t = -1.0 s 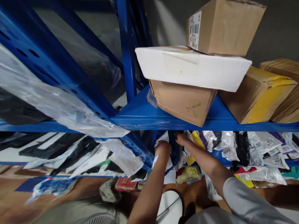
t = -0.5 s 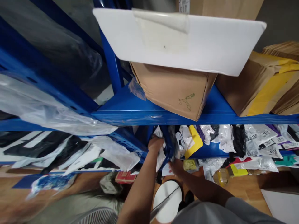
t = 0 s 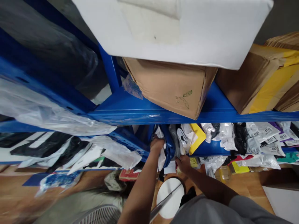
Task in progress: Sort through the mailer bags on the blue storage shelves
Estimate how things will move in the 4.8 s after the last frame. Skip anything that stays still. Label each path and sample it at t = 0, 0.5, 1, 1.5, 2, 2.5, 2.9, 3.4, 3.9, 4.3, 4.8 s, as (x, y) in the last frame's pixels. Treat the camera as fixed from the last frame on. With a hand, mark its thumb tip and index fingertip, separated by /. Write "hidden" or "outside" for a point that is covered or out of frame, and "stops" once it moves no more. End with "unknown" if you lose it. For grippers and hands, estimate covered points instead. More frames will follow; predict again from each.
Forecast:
small light gray mailer bag: hidden hidden hidden (267, 140) (270, 133) (277, 128) (279, 129) (280, 125) outside stops
black mailer bag with number label: hidden hidden hidden hidden hidden (265, 116) (265, 116) (268, 120) (271, 124) (263, 122) (263, 126)
flat white mailer bag with labels: hidden hidden hidden (249, 126) (250, 117) (247, 120) (244, 119) (248, 122) (249, 123) (248, 120) (249, 120)
right hand: (175, 157)/(179, 164) (198, 144)/(200, 143) (191, 150)/(192, 140) (269, 164)/(270, 161) (260, 141)/(261, 136) (263, 135)/(263, 131) (263, 137)/(263, 131) (261, 131)/(262, 128) (268, 137)/(271, 133) (260, 129)/(258, 130) (264, 135)/(265, 135)

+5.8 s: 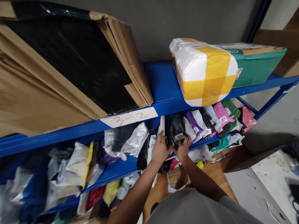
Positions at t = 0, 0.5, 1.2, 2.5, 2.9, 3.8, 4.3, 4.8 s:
flat white mailer bag with labels: (162, 127) (163, 127) (169, 137) stops
crumpled pale blue-gray mailer bag: (151, 147) (151, 147) (151, 147) (159, 142) (158, 143) (160, 143) (157, 142) (158, 141)
left hand: (169, 145)/(168, 138) (172, 142)/(171, 137) (161, 157)/(152, 145) (129, 155)/(133, 147) (130, 151)/(134, 146) (152, 163)/(156, 145) (156, 156)/(164, 141) (157, 152)/(165, 146)
right hand: (172, 146)/(175, 144) (175, 143)/(174, 144) (184, 147)/(189, 140) (165, 155)/(159, 143) (162, 162)/(160, 143) (166, 157)/(163, 139) (166, 153)/(167, 142) (167, 142)/(166, 140)

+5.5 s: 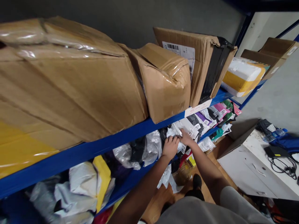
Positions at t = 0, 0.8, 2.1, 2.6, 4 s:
flat white mailer bag with labels: (189, 128) (187, 126) (189, 129) (187, 131) (184, 136)
crumpled pale blue-gray mailer bag: (176, 133) (179, 138) (181, 141) (178, 143) (178, 143)
left hand: (176, 147)/(179, 140) (175, 143)/(178, 134) (179, 127)/(185, 122) (178, 140)/(183, 137) (179, 139)/(185, 134)
right hand: (177, 135)/(178, 131) (183, 133)/(185, 130) (180, 145)/(184, 137) (190, 141)/(193, 138) (190, 136)/(188, 136)

